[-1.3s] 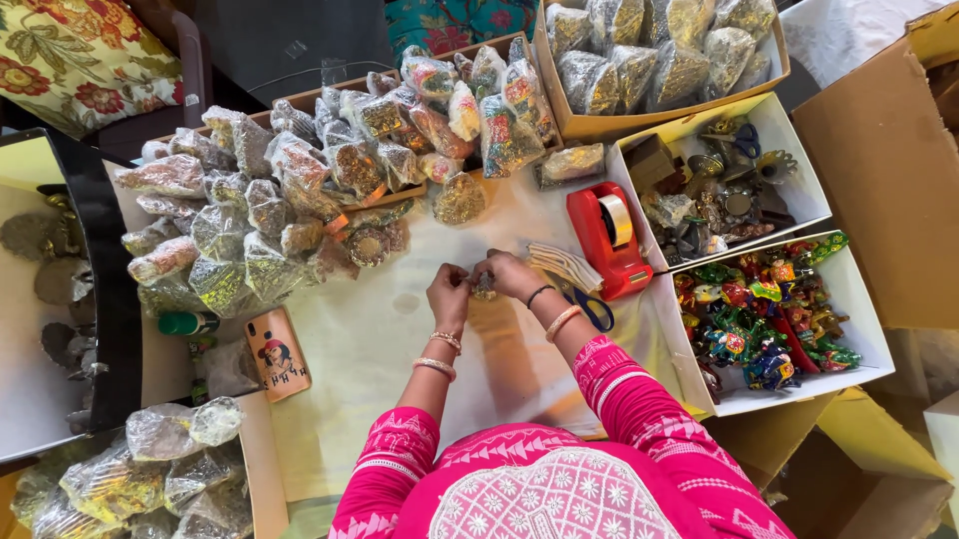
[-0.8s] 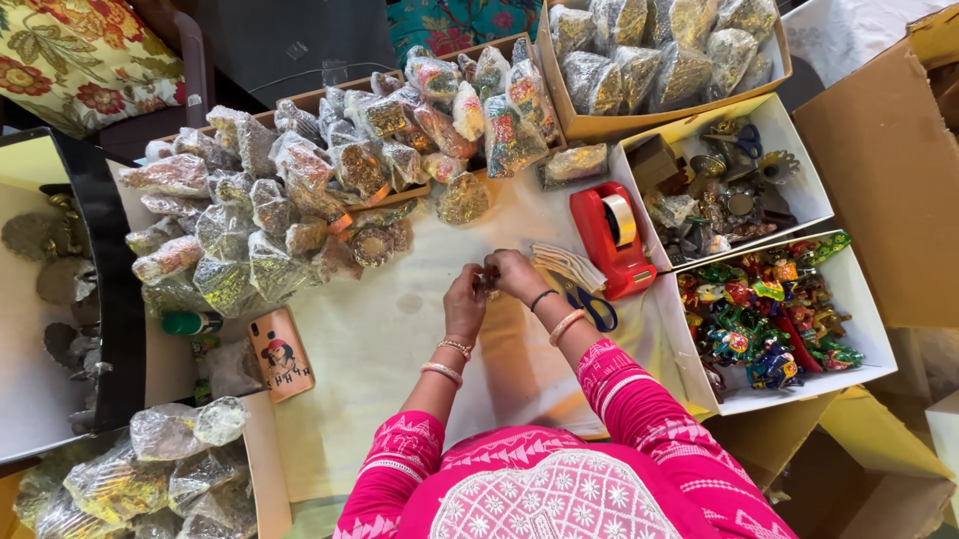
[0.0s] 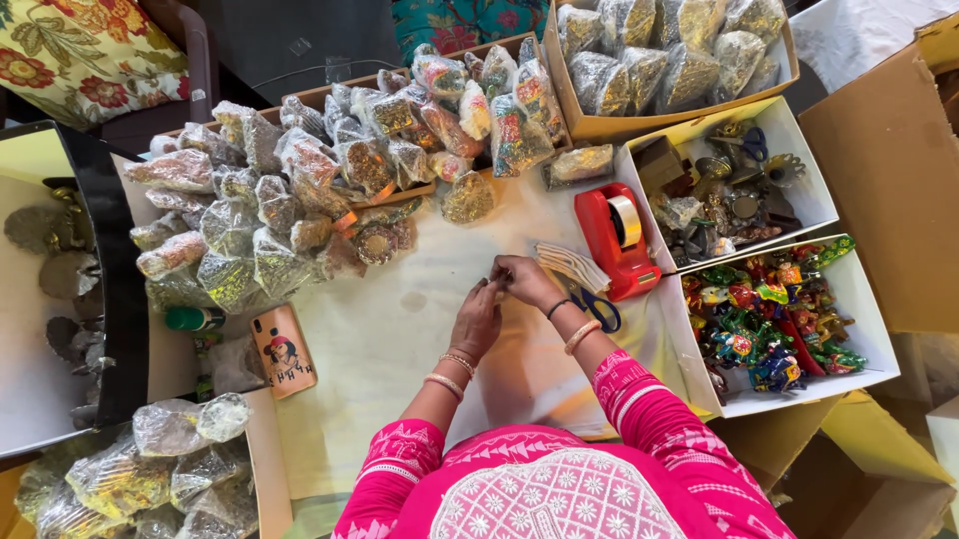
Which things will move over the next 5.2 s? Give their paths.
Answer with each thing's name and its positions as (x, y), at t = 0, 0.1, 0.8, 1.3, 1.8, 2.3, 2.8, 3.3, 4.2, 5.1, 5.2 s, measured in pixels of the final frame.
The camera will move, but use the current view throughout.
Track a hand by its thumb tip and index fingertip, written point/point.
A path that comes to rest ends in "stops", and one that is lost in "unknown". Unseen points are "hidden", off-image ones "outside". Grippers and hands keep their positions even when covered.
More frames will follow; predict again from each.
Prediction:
piece of clear tape: hidden hidden hidden hidden hidden hidden hidden (643, 247) (654, 280) (525, 296) (511, 289)
left hand: (493, 305)/(495, 280) (494, 312)/(499, 285) (492, 325)/(498, 290) (491, 326)/(497, 287) (494, 305)/(495, 282) (490, 303)/(498, 289) stops
right hand: (501, 283)/(496, 277) (501, 285)/(496, 278) (497, 286)/(494, 281) (497, 281)/(497, 275) (497, 281)/(499, 274) (547, 276)/(544, 269) (656, 260)/(662, 259) (655, 256)/(658, 255) (653, 282)/(658, 284) (526, 294)/(529, 294) (513, 289)/(516, 288)

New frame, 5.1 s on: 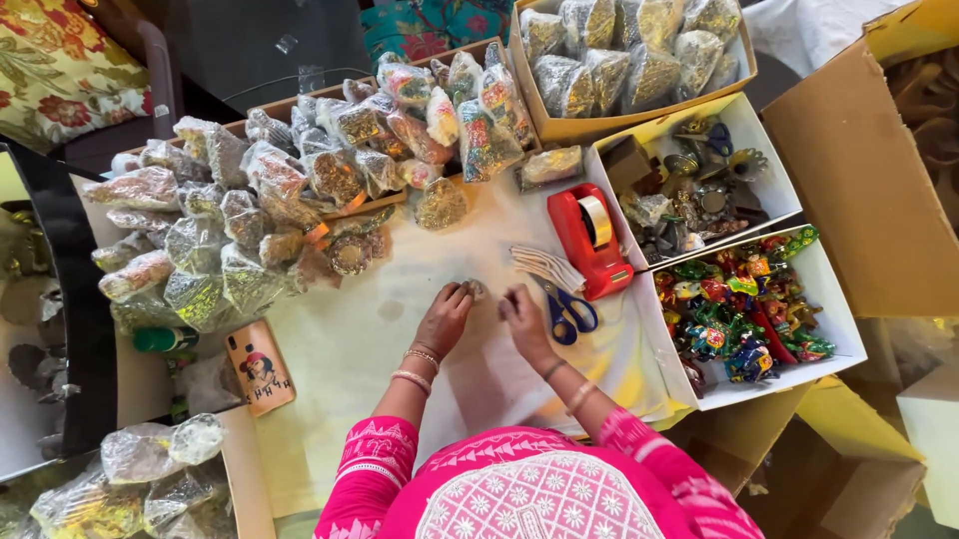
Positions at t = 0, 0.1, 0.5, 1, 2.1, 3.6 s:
piece of clear tape: (502, 301) (488, 294) (475, 285) hidden hidden hidden
right hand: (503, 299)/(506, 299) (490, 294)/(493, 293) (476, 290)/(482, 287) (476, 290)/(479, 283) (482, 297)/(486, 290) (495, 296)/(486, 280)

